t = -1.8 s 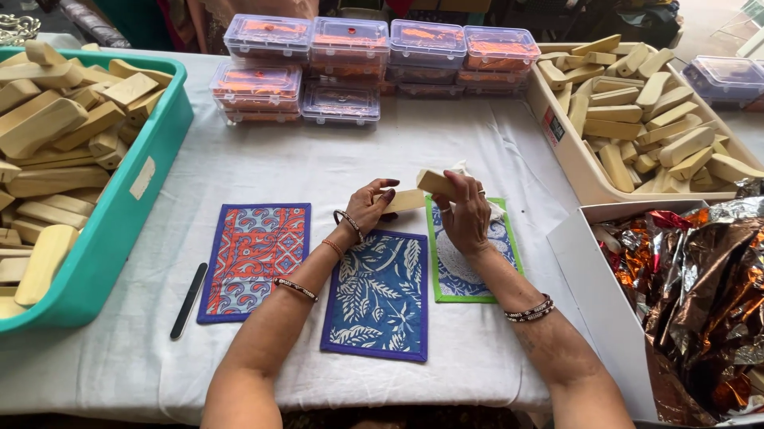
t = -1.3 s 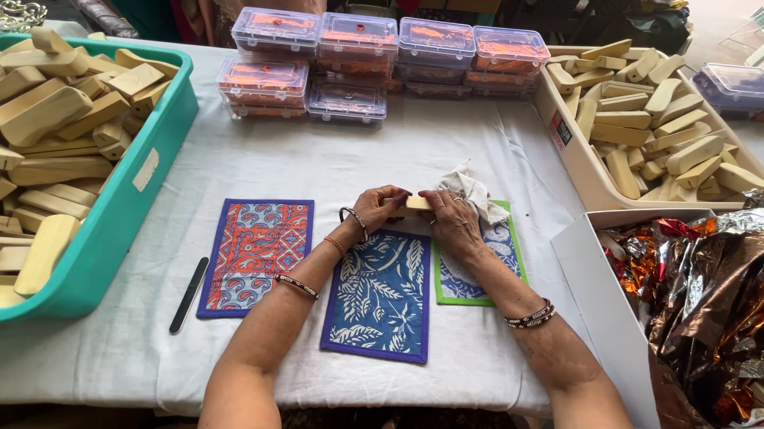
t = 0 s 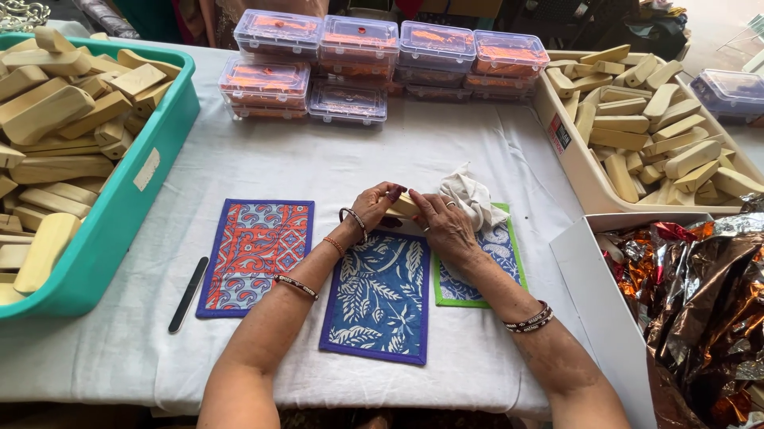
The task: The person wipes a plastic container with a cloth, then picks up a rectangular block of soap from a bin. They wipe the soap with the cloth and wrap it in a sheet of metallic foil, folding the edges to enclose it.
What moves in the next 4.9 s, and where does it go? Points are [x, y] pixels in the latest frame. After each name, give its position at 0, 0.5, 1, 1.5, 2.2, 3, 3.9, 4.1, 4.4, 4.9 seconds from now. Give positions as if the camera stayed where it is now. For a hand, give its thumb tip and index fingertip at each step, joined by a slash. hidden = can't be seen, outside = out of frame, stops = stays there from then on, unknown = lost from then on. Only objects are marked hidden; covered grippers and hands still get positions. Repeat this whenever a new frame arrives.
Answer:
cream soap block: [401, 210] [410, 213] [409, 212] [411, 217] [416, 215] stops
left hand: [399, 189]/[405, 192] [414, 212]/[413, 191] [411, 216]/[410, 187] [412, 223]/[417, 177] [406, 219]/[416, 185] [412, 217]/[420, 179] [414, 223]/[416, 189] stops
right hand: [415, 219]/[412, 190] [413, 225]/[417, 190] [415, 222]/[419, 192] [415, 227]/[416, 193] [420, 217]/[421, 194] [416, 224]/[423, 189] [421, 216]/[433, 182] [418, 224]/[424, 185] [419, 224]/[424, 190] [419, 223]/[423, 192]

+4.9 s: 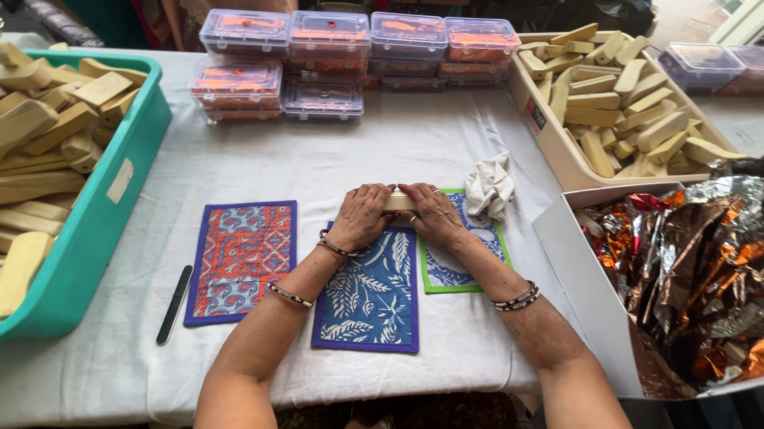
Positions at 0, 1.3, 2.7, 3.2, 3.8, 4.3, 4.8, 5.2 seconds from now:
cream soap block: [400, 198] [399, 198] [396, 198] [396, 199] [396, 199] [389, 188] [394, 176] [403, 188]
cream soap block: [400, 205] [399, 206] [397, 207] [397, 208] [397, 208] [392, 196] [399, 182] [409, 194]
copper and silver foil sheet: hidden hidden hidden hidden [629, 256] [467, 223] [434, 210] [431, 211]
left hand: [391, 217]/[390, 186] [389, 214]/[387, 187] [389, 218]/[386, 190] [389, 218]/[385, 191] [390, 218]/[385, 190] [385, 207]/[375, 181] [393, 193]/[387, 168] [400, 200]/[400, 189]
right hand: [400, 216]/[402, 185] [398, 210]/[408, 179] outside outside [615, 311]/[624, 296] [415, 215]/[405, 205] [392, 236]/[386, 226] [388, 235]/[390, 229]

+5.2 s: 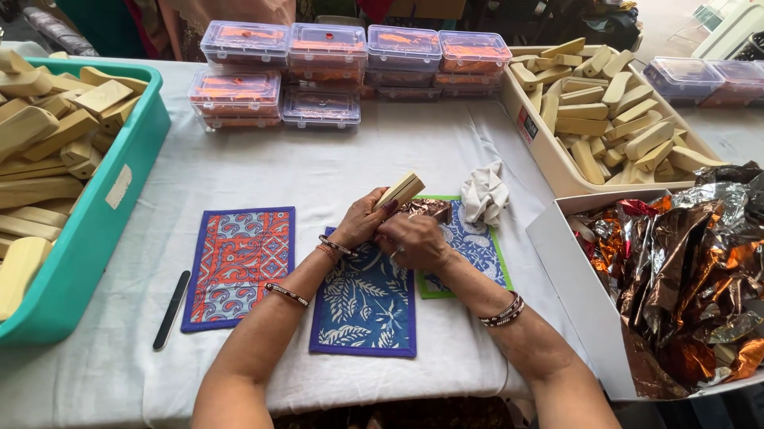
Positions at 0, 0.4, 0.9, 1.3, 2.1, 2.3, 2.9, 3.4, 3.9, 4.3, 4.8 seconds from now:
cream soap block: [398, 189] [387, 182] [374, 174] [345, 163] [383, 191] [375, 187] [391, 176] [414, 197] [394, 197] [391, 206] [412, 180]
cream soap block: [403, 195] [393, 186] [380, 177] [351, 165] [387, 197] [378, 192] [395, 182] [416, 205] [396, 204] [391, 211] [407, 187]
crumpled white cloth: [485, 194] [511, 197] [496, 192] stops
copper and silver foil sheet: [425, 211] [410, 197] [392, 201] [398, 176] [403, 177] [403, 177] [392, 182] [383, 174] [387, 176] [387, 176] [388, 185]
left hand: [394, 202]/[394, 191] [386, 194]/[379, 178] [373, 190]/[362, 174] [353, 173]/[336, 161] [378, 210]/[369, 187] [369, 209]/[358, 183] [390, 195]/[380, 174] [408, 218]/[403, 182] [389, 216]/[381, 190] [383, 219]/[388, 190] [404, 237]/[396, 208]
right hand: [383, 235]/[385, 230] [452, 182]/[470, 166] [401, 225]/[399, 204] [428, 187]/[422, 187] [437, 190]/[439, 174] [442, 189]/[450, 172] [414, 202]/[418, 198] [403, 217]/[404, 207] [422, 200]/[432, 173] [395, 222]/[398, 185] [417, 198]/[427, 174]

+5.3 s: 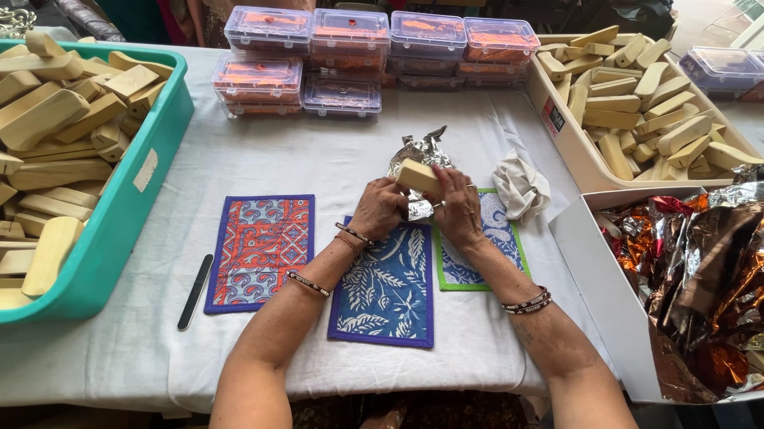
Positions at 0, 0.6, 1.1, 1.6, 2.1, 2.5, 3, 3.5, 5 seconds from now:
cream soap block: [420, 175] [415, 190] [418, 189] [420, 188] hidden hidden hidden hidden hidden
cream soap block: [417, 182] [413, 197] [417, 194] [420, 194] hidden hidden hidden hidden hidden
copper and silver foil sheet: [421, 167] [420, 164] [419, 163] [415, 168] [414, 174] [406, 172] [409, 169] stops
left hand: [404, 206]/[405, 218] [400, 203]/[404, 194] [405, 203]/[407, 195] [401, 194]/[402, 187] [405, 191]/[401, 186] [380, 174]/[372, 172] [420, 185]/[422, 191] [443, 176]/[437, 150] [417, 200]/[421, 188]
right hand: [427, 194]/[439, 165] [421, 207]/[420, 181] [420, 201]/[421, 181] [419, 209]/[422, 183] [425, 200]/[426, 189] stops

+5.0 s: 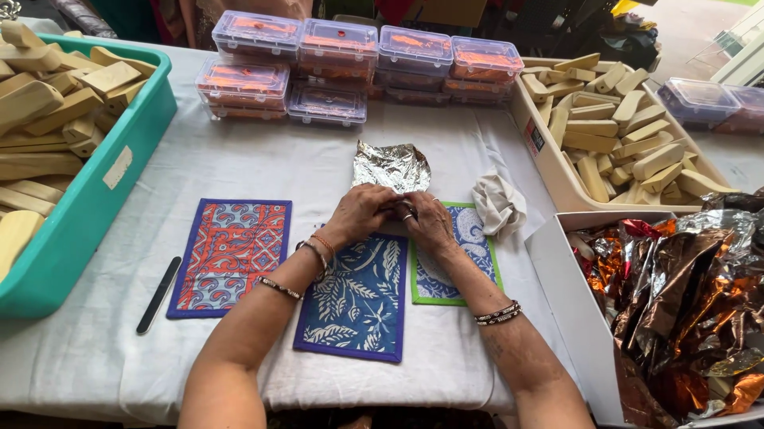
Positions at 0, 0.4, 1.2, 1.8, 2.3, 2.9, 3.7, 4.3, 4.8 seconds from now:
copper and silver foil sheet: [392, 176] [386, 179] [382, 173] [387, 190] [387, 199] [389, 203] [390, 207] [387, 201] [389, 199]
left hand: [392, 209]/[397, 198] [384, 196]/[388, 194] [387, 207]/[387, 196] [386, 216]/[384, 196] [381, 205]/[377, 203] [385, 219]/[380, 197] [383, 202]/[378, 201] [383, 210]/[380, 193] [379, 206]/[380, 187]
right hand: [401, 206]/[404, 198] [416, 194]/[419, 195] [392, 218]/[392, 186] [400, 202]/[404, 204] [407, 200]/[406, 196] [393, 217]/[404, 194] [401, 202]/[406, 198] [394, 215]/[398, 188] [401, 208]/[404, 190]

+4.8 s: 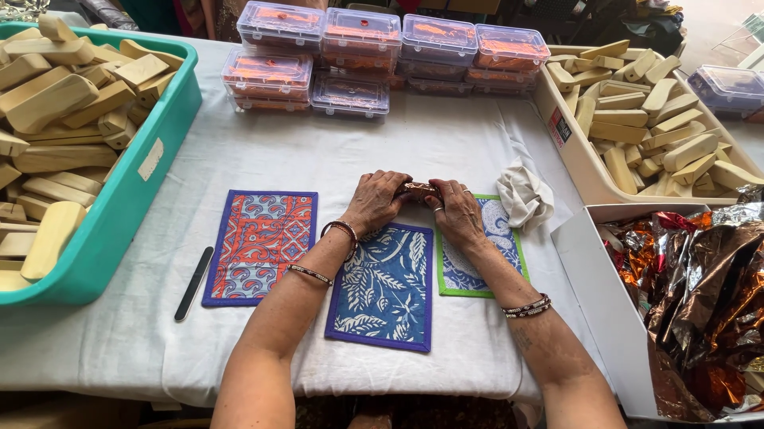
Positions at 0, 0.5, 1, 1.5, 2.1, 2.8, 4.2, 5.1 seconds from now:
copper and silver foil sheet: [417, 191] [417, 195] [412, 192] [411, 188] [409, 188] [409, 187] [419, 193] [431, 165]
left hand: [407, 197]/[408, 178] [407, 190]/[408, 181] [389, 179]/[400, 172] [390, 181]/[388, 163] [369, 165]/[369, 156] [387, 195]/[384, 179] [407, 202]/[421, 183] [411, 197]/[418, 168]
right hand: [429, 199]/[432, 182] [435, 189]/[438, 187] [435, 192]/[435, 185] [424, 209]/[434, 184] [425, 209]/[434, 184] [425, 208]/[434, 183] [432, 195]/[432, 183] [449, 185]/[459, 167]

